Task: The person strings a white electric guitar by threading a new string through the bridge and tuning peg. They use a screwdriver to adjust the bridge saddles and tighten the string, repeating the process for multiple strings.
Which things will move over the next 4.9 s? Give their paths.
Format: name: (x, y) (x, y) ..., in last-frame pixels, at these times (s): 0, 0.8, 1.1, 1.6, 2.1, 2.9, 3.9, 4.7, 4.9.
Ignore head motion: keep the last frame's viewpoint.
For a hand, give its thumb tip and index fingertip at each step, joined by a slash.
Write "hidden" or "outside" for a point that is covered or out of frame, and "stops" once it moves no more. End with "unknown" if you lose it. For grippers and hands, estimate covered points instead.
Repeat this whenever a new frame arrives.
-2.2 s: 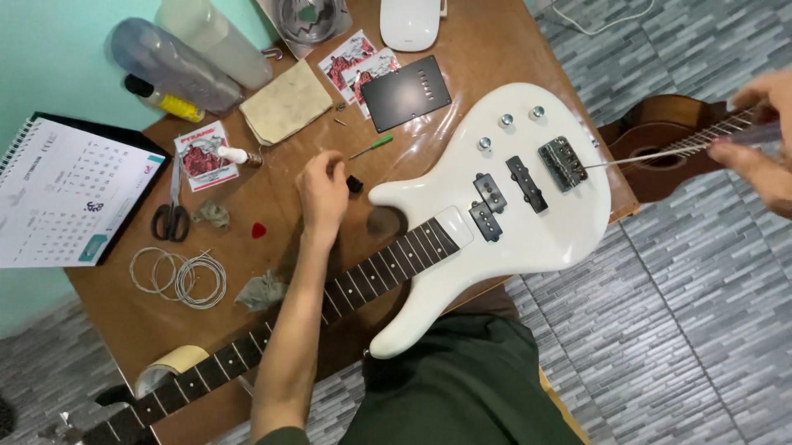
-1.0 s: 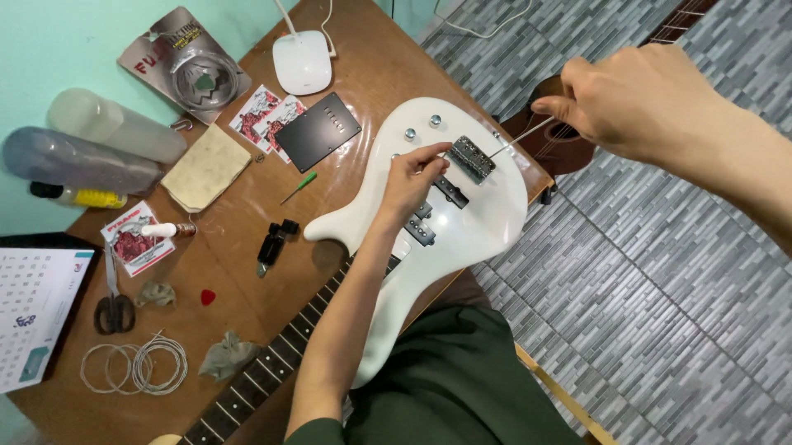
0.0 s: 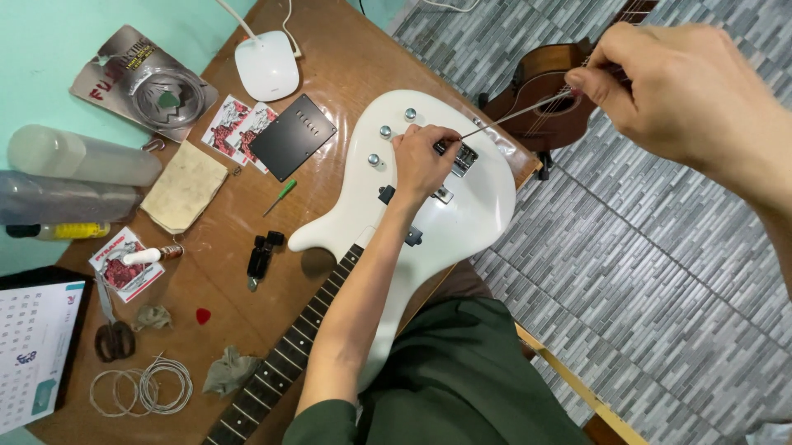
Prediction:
long screwdriver with purple handle: (559, 95) (507, 103) (507, 102) (510, 103) (512, 102) (504, 102) (517, 86) (519, 95) (512, 94)
right hand: (582, 79)/(607, 77) (517, 104)/(530, 84) (518, 99)/(533, 81) (522, 98)/(537, 77) (522, 97)/(540, 80) (511, 98)/(528, 80) (533, 78)/(530, 60) (531, 94)/(541, 73) (524, 90)/(537, 58)

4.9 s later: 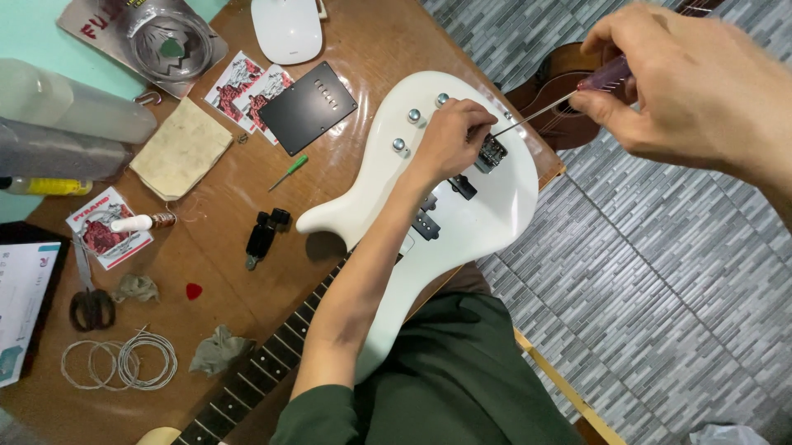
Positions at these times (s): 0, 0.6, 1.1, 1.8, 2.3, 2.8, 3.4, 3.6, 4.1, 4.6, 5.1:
long screwdriver with purple handle: (570, 95) (575, 104) (588, 99) (583, 108) (564, 103) (573, 105) (557, 101) (562, 104) (579, 96) (569, 110) (558, 102)
left hand: (484, 126)/(496, 124) (468, 118)/(479, 115) (429, 184)/(432, 177) (379, 242)/(371, 251) (352, 247)/(344, 242) (349, 247)/(341, 243) (530, 127)/(531, 123) (521, 124)/(530, 112) (560, 109)/(574, 96) (556, 118)/(580, 114) (546, 116)/(577, 101)
right hand: (587, 93)/(606, 59) (583, 92)/(615, 63) (601, 99)/(621, 79) (631, 108)/(618, 92) (612, 122)/(580, 93) (620, 124)/(618, 93) (541, 64)/(554, 54) (598, 97)/(571, 63) (589, 90)/(606, 46) (589, 92)/(593, 63) (588, 89)/(579, 80)

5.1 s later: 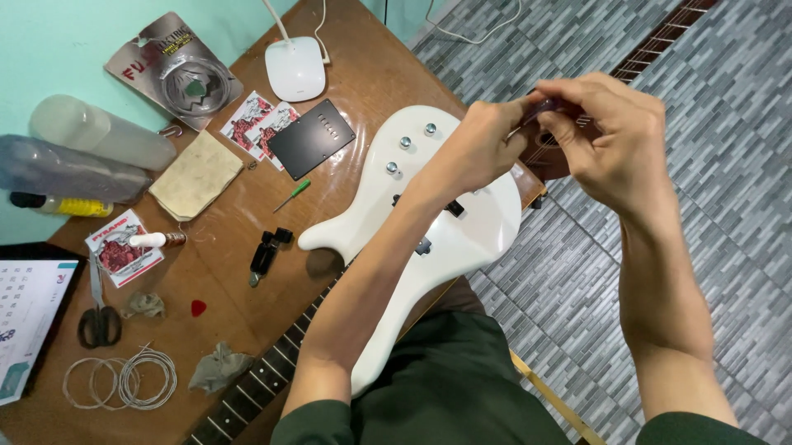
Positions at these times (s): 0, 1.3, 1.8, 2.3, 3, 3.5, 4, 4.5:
left hand: (517, 135)/(542, 123) (535, 123)/(548, 119) (540, 131)/(555, 114) (538, 138)/(553, 123) (542, 131)/(525, 132) (540, 137)/(532, 139) (517, 140)/(517, 143) (520, 139)/(517, 143)
right hand: (543, 109)/(534, 101) (553, 118)/(537, 90) (560, 126)/(562, 114) (551, 138)/(547, 112) (542, 116)/(595, 114) (535, 126)/(586, 117) stops

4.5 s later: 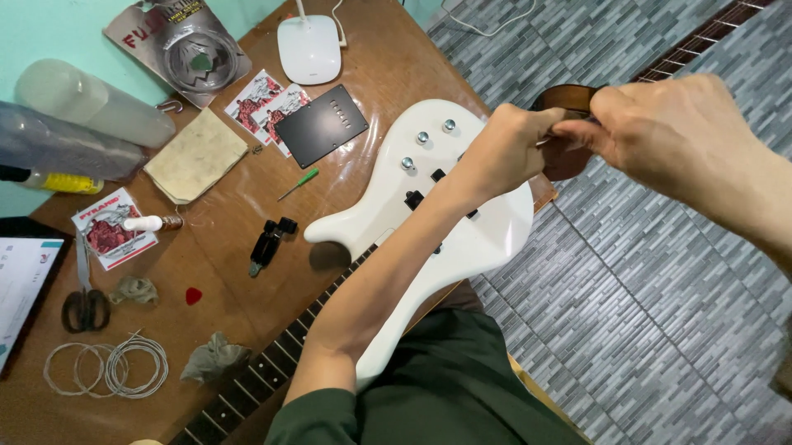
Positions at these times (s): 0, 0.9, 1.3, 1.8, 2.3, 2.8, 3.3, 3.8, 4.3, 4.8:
long screwdriver with purple handle: (551, 136) (547, 138) (564, 136) (564, 132) (575, 145) (558, 142) (563, 147) (553, 151) stops
left hand: (550, 142)/(549, 146) (551, 137)/(545, 141) (584, 146)/(584, 138) (552, 143)/(542, 154) (537, 155)/(534, 159) (526, 150)/(519, 154) (524, 156)/(513, 156) (519, 155)/(513, 162) (515, 152)/(505, 158) (525, 158)/(506, 162)
right hand: (567, 131)/(626, 126) (569, 132)/(624, 123) (591, 141)/(616, 126) (590, 122)/(605, 123) (587, 150)/(605, 133) (598, 150)/(585, 132) (600, 160)/(587, 140) (591, 164)/(567, 145) (568, 158)/(579, 154) (567, 141)/(587, 169)

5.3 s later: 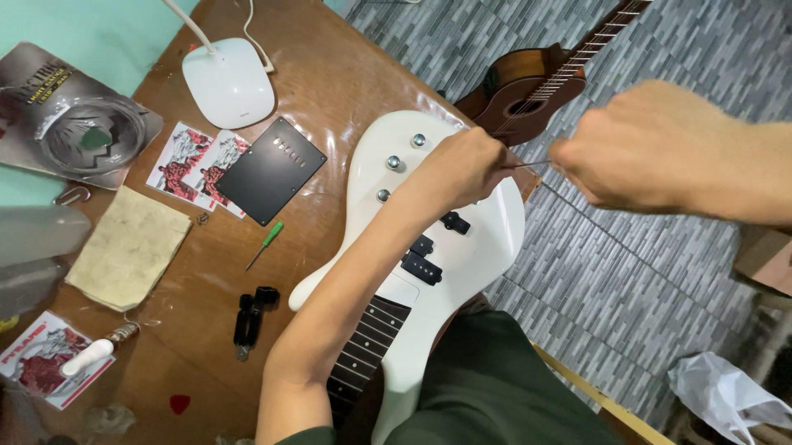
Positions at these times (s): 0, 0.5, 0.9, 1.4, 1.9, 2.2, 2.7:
long screwdriver with purple handle: (547, 162) (536, 164) (550, 154) (554, 160) (556, 160) (568, 150) (570, 158)
left hand: (511, 167)/(505, 177) (508, 164)/(496, 176) (501, 159)/(480, 166) (501, 162)/(482, 174) (472, 166)/(480, 177) (483, 165)/(481, 173) (489, 169)/(486, 177)
right hand: (574, 154)/(607, 171) (574, 159)/(607, 153) (559, 146)/(609, 173) (601, 144)/(626, 157) (568, 162)/(609, 157) (586, 146)/(623, 142) (587, 155)/(628, 155)

